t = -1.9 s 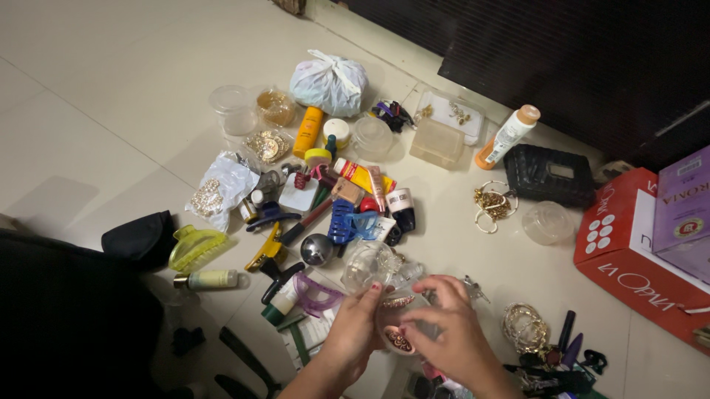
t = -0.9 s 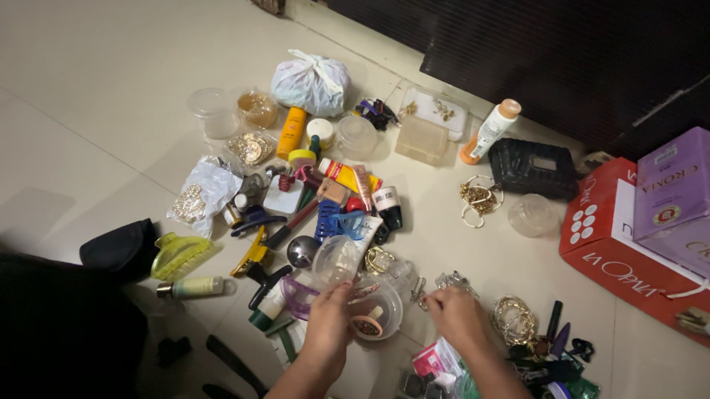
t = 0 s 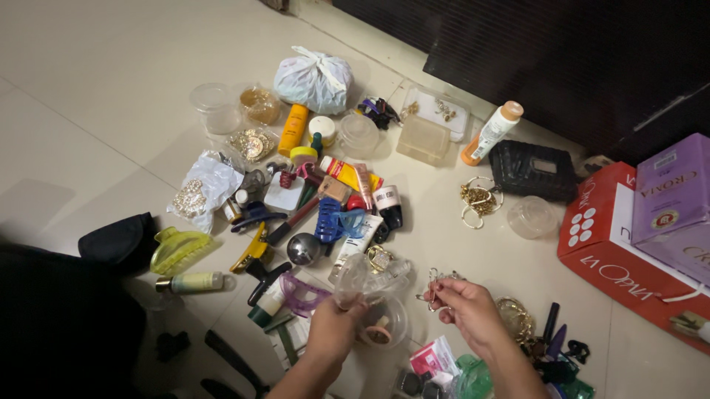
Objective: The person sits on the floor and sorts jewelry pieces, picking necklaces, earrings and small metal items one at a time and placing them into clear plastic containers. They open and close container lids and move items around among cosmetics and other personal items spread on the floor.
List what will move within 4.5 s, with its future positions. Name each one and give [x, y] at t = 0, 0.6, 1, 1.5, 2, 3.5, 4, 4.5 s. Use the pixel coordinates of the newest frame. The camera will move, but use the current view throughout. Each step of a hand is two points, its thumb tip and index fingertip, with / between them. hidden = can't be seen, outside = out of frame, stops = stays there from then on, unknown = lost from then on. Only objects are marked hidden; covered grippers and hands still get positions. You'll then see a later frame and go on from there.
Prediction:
small metal jewelry piece: [428, 294] [424, 295] [401, 302] [399, 300] [395, 301] [401, 297] [399, 294] [395, 308]
left hand: [363, 304]/[366, 299] [360, 288]/[338, 249] [393, 300]/[401, 293] [387, 291]/[389, 303] [386, 291]/[389, 306] [387, 290]/[396, 287] [387, 288]/[396, 282] [375, 315]/[364, 329]
right hand: [439, 289]/[430, 290] [432, 294]/[422, 293] [420, 314]/[407, 310] [410, 315]/[410, 295] [406, 312]/[404, 301] [417, 309]/[410, 309] [415, 308]/[407, 304] [404, 312]/[402, 302]

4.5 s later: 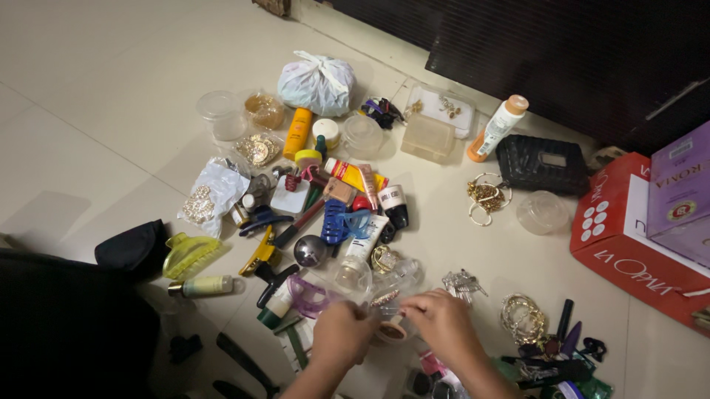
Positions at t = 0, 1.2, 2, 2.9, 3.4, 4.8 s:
clear round plastic container with hinged lid: [389, 318] [388, 301] [397, 305] [396, 306] [398, 307] [376, 280]
bunch of linked safety pins: [464, 287] [448, 297] [446, 303] [459, 291] [460, 288] [464, 297]
left hand: [378, 316]/[368, 330] [365, 304]/[372, 308] [374, 308]/[380, 314] [374, 309]/[381, 315] [376, 310]/[382, 317] [352, 287]/[357, 289]
right hand: [408, 312]/[405, 302] [451, 296]/[449, 286] [443, 292]/[437, 283] [468, 301]/[470, 298] [480, 287]/[478, 276] [413, 321]/[416, 314]

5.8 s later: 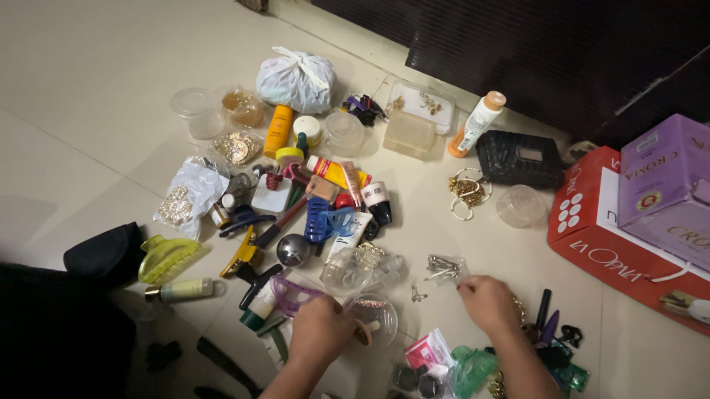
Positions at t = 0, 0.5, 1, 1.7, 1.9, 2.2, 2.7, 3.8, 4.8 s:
bunch of linked safety pins: [450, 276] [431, 294] [427, 297] [426, 318] [445, 292] [443, 302] [438, 318] [433, 328] [428, 330]
left hand: [350, 317]/[337, 314] [410, 315]/[401, 292] [390, 307]/[393, 312] [426, 303]/[428, 297] [435, 309]/[434, 307] [426, 311]/[426, 313] [420, 308]/[426, 307] [430, 308]/[436, 310] [422, 303]/[430, 305]
right hand: [460, 287]/[461, 282] [457, 305]/[450, 304] [463, 292]/[458, 288] [459, 289]/[449, 275] [455, 296]/[454, 271] [464, 295]/[449, 287] [448, 320]/[438, 326] [453, 327]/[442, 324] [440, 332]/[430, 326]

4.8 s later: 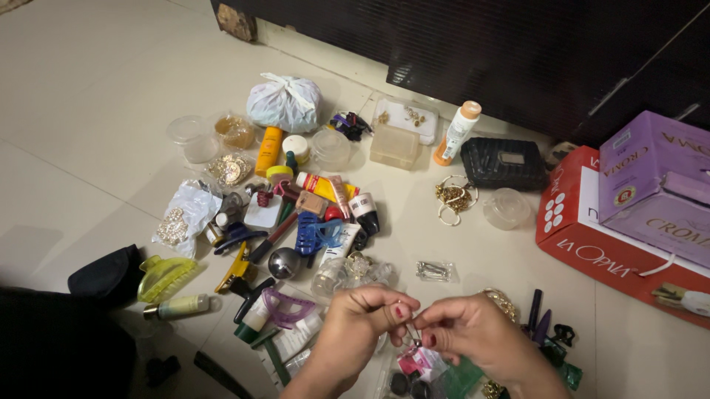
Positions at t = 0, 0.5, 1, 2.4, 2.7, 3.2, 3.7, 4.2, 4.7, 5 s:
bunch of linked safety pins: [413, 332] [422, 309] [416, 298] [408, 314] [406, 320] [405, 322] [398, 305] [397, 334] [377, 345] hidden
tiny safety pin: hidden hidden hidden hidden hidden hidden [411, 315] [430, 288] [417, 277] [417, 277]
left hand: [406, 307]/[414, 308] [405, 302]/[407, 298] [405, 305]/[404, 299] [398, 303]/[412, 300] [394, 293]/[397, 299] [393, 297]/[399, 310] [383, 282]/[391, 293] [381, 284]/[386, 294] [381, 290]/[384, 301] [370, 288]/[382, 300]
right hand: [426, 334]/[417, 329] [435, 293]/[435, 286] [434, 289]/[431, 278] [424, 315]/[405, 322] [422, 314]/[391, 322] [410, 322]/[395, 330] [433, 304]/[411, 309] [438, 297]/[438, 293] [443, 270]/[447, 265] [446, 276]/[437, 265]

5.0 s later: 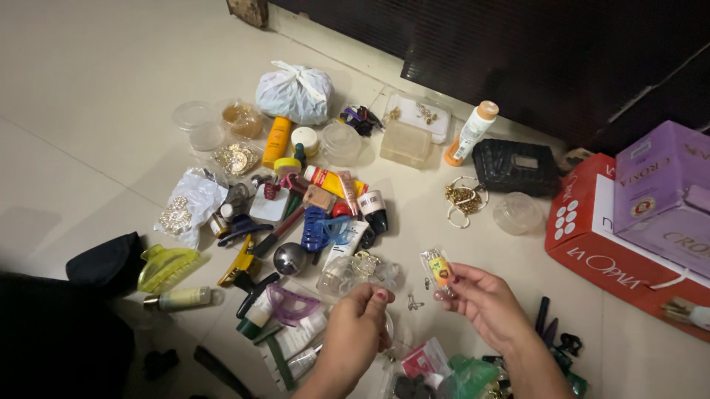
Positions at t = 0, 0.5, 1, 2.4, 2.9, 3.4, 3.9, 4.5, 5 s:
clear round plastic container with hinged lid: [379, 338] [379, 338] [367, 328] hidden hidden hidden [370, 328] stops
bunch of linked safety pins: hidden hidden hidden [374, 314] [369, 324] [370, 335] [377, 310] [365, 324] [369, 323]
small packet of safety pins with yellow label: [438, 269] [398, 305] [370, 319] hidden hidden hidden [371, 332] stops
left hand: [381, 292]/[392, 304] [355, 290]/[361, 307] [349, 313]/[351, 333] [348, 284]/[388, 306] [356, 294]/[380, 302] [347, 275]/[373, 295] [356, 322]/[349, 352] [354, 325]/[346, 317] [345, 305]/[342, 306]
right hand: [456, 281]/[446, 270] [415, 310]/[408, 296] [387, 319]/[383, 311] [396, 318]/[389, 291] [400, 332]/[391, 309] [372, 351]/[369, 309] [391, 306]/[391, 296] [373, 335]/[371, 318] [402, 304]/[396, 297]

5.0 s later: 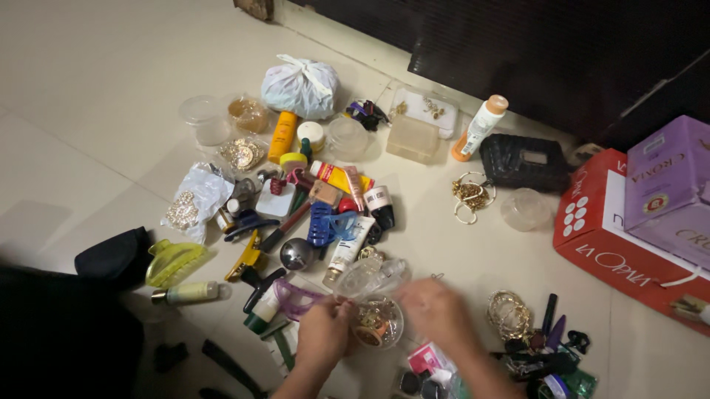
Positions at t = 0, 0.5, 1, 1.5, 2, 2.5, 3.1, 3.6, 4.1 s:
small cluster of tiny safety pins: [420, 296] [420, 296] [420, 296] [422, 297] [424, 297] [414, 299] [448, 298] [437, 303] [397, 307]
tiny safety pin: [436, 276] [443, 284] [444, 280] [408, 311] [390, 308] [394, 305] [387, 309] hidden hidden
left hand: [350, 300]/[347, 300] [346, 297]/[347, 300] [357, 294]/[344, 277] [408, 311]/[417, 313] [385, 300]/[391, 313] [395, 306]/[401, 306] [387, 305]/[395, 288] [381, 301]/[392, 286] [373, 287]/[394, 281]
right hand: [407, 299]/[402, 292] [447, 288]/[449, 285] [456, 287]/[446, 280] [425, 309]/[417, 304] [431, 297]/[430, 293] [426, 302]/[417, 293] [458, 288]/[452, 292] [457, 270]/[422, 263] [405, 312]/[399, 300]

